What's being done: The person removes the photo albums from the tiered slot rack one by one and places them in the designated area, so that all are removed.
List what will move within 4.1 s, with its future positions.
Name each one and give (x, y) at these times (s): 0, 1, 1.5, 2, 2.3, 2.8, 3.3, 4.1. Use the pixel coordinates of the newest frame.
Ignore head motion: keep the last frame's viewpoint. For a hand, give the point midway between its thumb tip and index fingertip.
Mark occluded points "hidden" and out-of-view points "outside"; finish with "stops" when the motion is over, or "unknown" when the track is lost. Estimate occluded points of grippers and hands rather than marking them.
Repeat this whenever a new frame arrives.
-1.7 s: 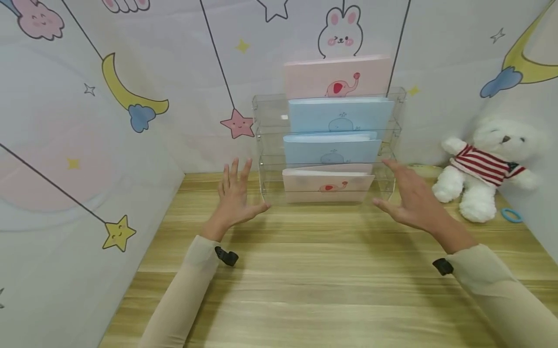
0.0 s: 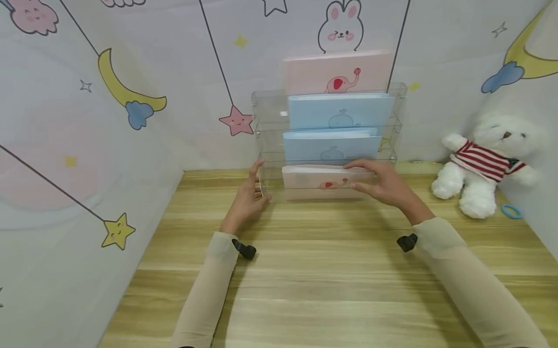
pink elephant photo album: (327, 184) (327, 182) (327, 177) (328, 171) (330, 170) (332, 186) (329, 207) (322, 226)
right hand: (342, 177) (341, 172) (342, 167) (346, 161) (349, 158) (352, 164) (346, 180) (335, 198)

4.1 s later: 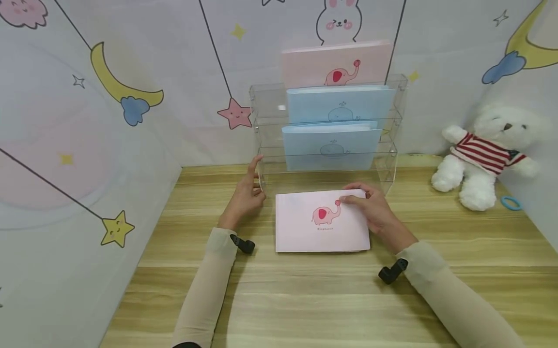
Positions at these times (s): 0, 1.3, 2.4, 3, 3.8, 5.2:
right hand: (335, 193) (330, 205) (336, 195) (354, 161) (359, 132) (343, 139)

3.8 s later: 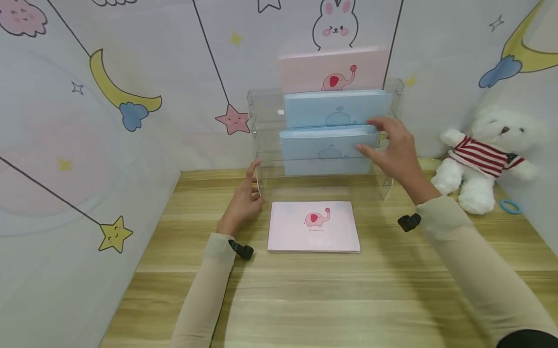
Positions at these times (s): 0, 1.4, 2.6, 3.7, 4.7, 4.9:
blue whale photo album: (329, 152) (328, 153) (332, 139) (366, 132) (403, 177) (406, 182)
right hand: (357, 136) (341, 142) (347, 128) (389, 121) (426, 160) (428, 164)

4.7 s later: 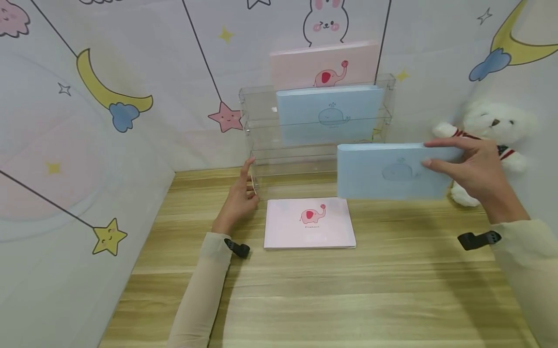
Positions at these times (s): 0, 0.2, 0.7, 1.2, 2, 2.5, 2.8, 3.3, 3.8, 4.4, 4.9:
blue whale photo album: (396, 172) (399, 177) (407, 191) (408, 203) (406, 213) (402, 212) (400, 213) (401, 216) stops
right hand: (418, 155) (421, 158) (424, 168) (416, 178) (413, 187) (404, 188) (403, 190) (405, 196) (406, 197) (401, 171) (398, 129)

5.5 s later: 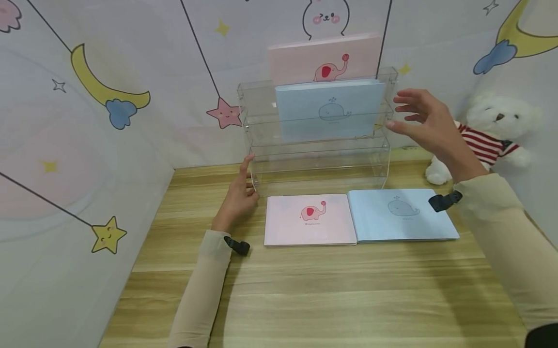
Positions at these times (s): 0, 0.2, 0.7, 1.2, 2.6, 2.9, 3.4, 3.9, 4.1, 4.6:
blue whale photo album: (330, 110) (330, 110) (330, 110) (331, 111) (330, 112) (329, 112) (327, 109) (326, 104) (326, 96) (329, 88)
right hand: (384, 108) (381, 104) (371, 98) (360, 93) (350, 96) (350, 95) (345, 91) (345, 84) (349, 76) (355, 69)

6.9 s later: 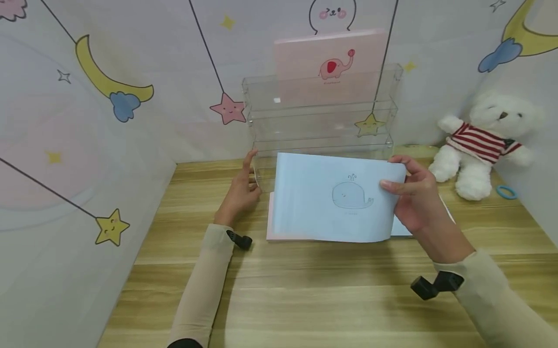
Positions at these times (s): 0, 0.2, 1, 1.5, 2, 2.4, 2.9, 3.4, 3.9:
blue whale photo album: (337, 197) (332, 215) (332, 254) (323, 269) (322, 274) stops
right hand: (375, 173) (370, 188) (361, 225) (346, 238) (339, 241) (339, 241) (338, 241) (342, 241) (344, 241)

